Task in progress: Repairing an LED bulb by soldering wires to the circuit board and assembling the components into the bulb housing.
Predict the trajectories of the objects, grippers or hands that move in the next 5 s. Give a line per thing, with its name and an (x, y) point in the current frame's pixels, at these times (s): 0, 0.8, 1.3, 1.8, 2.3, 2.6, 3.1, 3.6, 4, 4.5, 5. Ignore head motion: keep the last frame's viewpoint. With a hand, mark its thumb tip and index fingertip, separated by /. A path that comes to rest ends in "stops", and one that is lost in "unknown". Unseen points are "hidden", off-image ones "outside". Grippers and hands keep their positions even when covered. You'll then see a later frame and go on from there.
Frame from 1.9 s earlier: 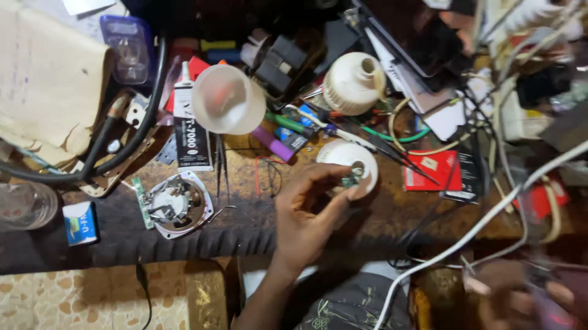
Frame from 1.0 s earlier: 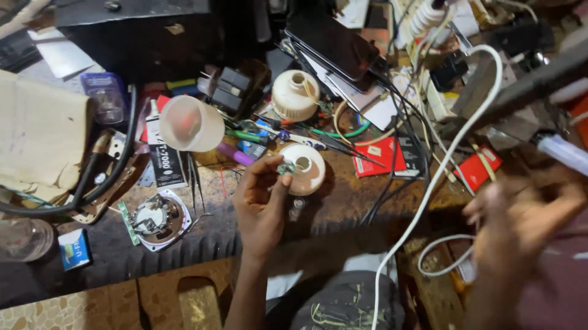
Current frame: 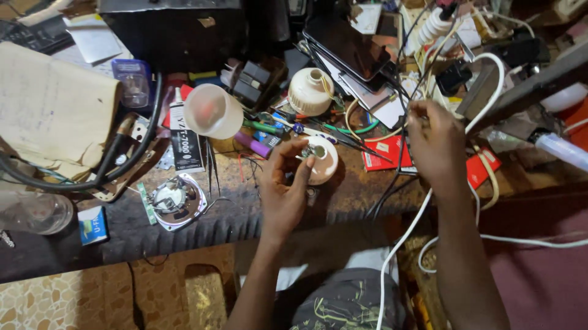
small green circuit board: (307, 153) (310, 146) (312, 149) (316, 145) (317, 149) (316, 149) (316, 147) (315, 147) (316, 147) (321, 149) (322, 151)
white bulb housing: (317, 159) (317, 154) (314, 154) (312, 147) (311, 150) stops
black charging cable: (395, 82) (388, 76) (329, 146) (329, 142) (329, 146) (328, 146) (328, 144) (327, 145) (328, 145) (333, 146) (334, 147)
left hand: (310, 156)/(302, 138) (307, 150)/(304, 135) (301, 146)/(311, 134) (305, 140)/(316, 130) (308, 146)/(317, 132) (306, 143)/(315, 130) (305, 145)/(316, 129) (304, 143)/(313, 130) (304, 142)/(316, 130) (308, 145)/(319, 134) (315, 145)/(323, 136)
right hand: (407, 122)/(409, 110) (383, 76)/(391, 73) (341, 151)/(327, 147) (333, 151)/(322, 149) (330, 157)/(326, 153) (330, 153)/(327, 151) (328, 151)/(325, 149) (328, 154)/(325, 146) (330, 154)/(325, 141) (335, 157)/(329, 144) (335, 154)/(329, 148)

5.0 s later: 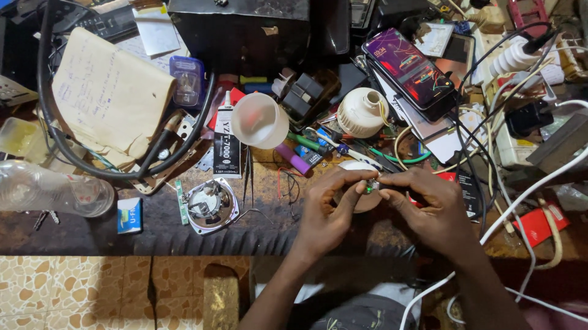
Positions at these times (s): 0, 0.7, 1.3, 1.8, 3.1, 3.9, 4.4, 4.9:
white bulb housing: (359, 186) (362, 186) (362, 183) (361, 182) (372, 189) stops
left hand: (366, 180)/(376, 172) (363, 179)/(367, 175) (365, 187)/(368, 186) (358, 187)/(360, 179) (364, 182)/(367, 201) (365, 180)/(365, 201) stops
right hand: (383, 189)/(378, 181) (384, 191)/(379, 180) (387, 188)/(382, 177) (388, 191)/(385, 177) (380, 200)/(374, 188) stops

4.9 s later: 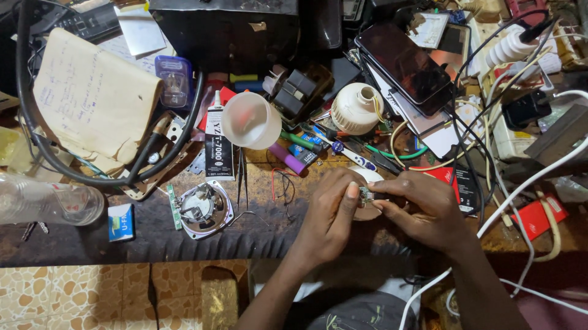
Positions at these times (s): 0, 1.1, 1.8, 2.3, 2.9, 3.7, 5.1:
white bulb housing: (364, 193) (363, 193) (365, 195) (369, 200) (367, 203) stops
black charging cable: (382, 196) (410, 170) (389, 194) (389, 198) stops
left hand: (356, 184)/(358, 207) (356, 181)/(361, 197) (362, 188)/(362, 197) (367, 191)/(367, 202) (363, 188)/(361, 205) (367, 194)/(361, 207) (365, 193)/(362, 206)
right hand: (374, 201)/(369, 187) (412, 178)/(402, 163) (389, 201)/(375, 188) (388, 208)/(375, 189) (378, 205)/(373, 193) (382, 204)/(379, 203) (389, 201)/(379, 201)

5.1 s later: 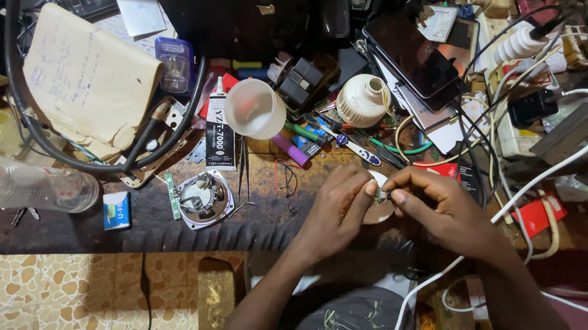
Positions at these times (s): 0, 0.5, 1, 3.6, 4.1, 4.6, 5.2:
small green circuit board: (380, 195) (381, 196) (381, 197) (365, 184) (367, 188) (337, 177) (353, 174)
white bulb housing: (375, 199) (376, 197) (374, 197) (370, 210) (373, 207) (350, 188) (357, 182)
soldering iron: hidden hidden hidden hidden (547, 250) (485, 179) (464, 211)
black charging cable: (396, 194) (396, 194) (396, 196) (393, 166) stops
left hand: (375, 185)/(370, 199) (377, 186)/(373, 197) (375, 186)/(373, 197) (353, 175)/(358, 192) (358, 178)/(356, 197) (325, 169)/(329, 187) (343, 168)/(345, 185)

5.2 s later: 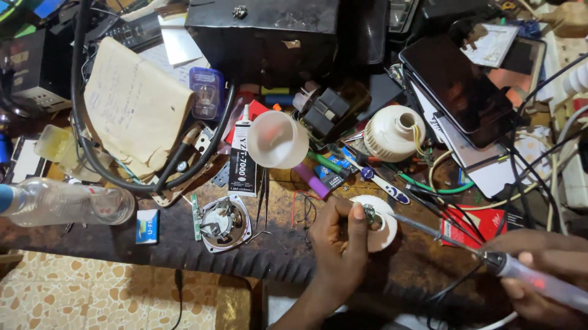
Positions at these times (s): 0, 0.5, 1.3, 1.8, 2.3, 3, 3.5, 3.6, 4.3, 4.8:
small green circuit board: (370, 215) (373, 216) (375, 219) (374, 219) (383, 226) (377, 228) (374, 231) (375, 232) (391, 226) (390, 224)
white bulb housing: (374, 224) (376, 225) (377, 226) (375, 224) (375, 226) (374, 225) (381, 231) (379, 233) (384, 234) (385, 233)
soldering iron: (505, 265) (492, 265) (484, 267) outside outside outside hidden hidden hidden hidden
black charging cable: (418, 194) (418, 194) (418, 194) (418, 194) (418, 194) (418, 194) (456, 180) (440, 199) (420, 202) (419, 202)
left hand: (358, 208)/(361, 224) (364, 210)/(365, 226) (364, 213)/(367, 230) (361, 213)/(366, 223) (367, 222)/(371, 226) (364, 224)/(369, 225) (364, 221)/(373, 231) (366, 224)/(375, 230) (376, 230)/(384, 228) (379, 228)/(385, 225)
right hand: (525, 267)/(492, 251) (495, 277)/(480, 264) (487, 281)/(492, 284) unknown

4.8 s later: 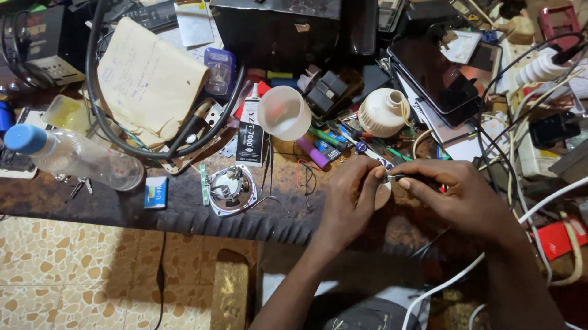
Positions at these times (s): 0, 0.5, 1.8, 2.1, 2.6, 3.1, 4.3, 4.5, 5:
small green circuit board: (386, 176) (387, 175) (388, 189) (388, 188) (382, 174) stops
black charging cable: (404, 177) (409, 173) (397, 195) (397, 193) (401, 178) (403, 181) (396, 183) stops
purple cylindrical battery with wires: (313, 152) (313, 152) (313, 152) (313, 152) (313, 152) (313, 152) (310, 169) stops
left hand: (380, 170)/(382, 175) (371, 173)/(377, 166) (384, 182)/(379, 190) (381, 181)/(377, 191) (300, 206)/(317, 180) (311, 180)/(313, 169) (363, 181)/(362, 179) (365, 180)/(366, 178) (368, 184)/(367, 182)
right hand: (405, 185)/(392, 174) (410, 185)/(397, 168) (402, 201)/(397, 185) (402, 199)/(395, 183) (405, 196)/(401, 170) (401, 185)/(387, 158) (390, 182)/(384, 163) (397, 172)/(386, 166) (392, 176)/(383, 173)

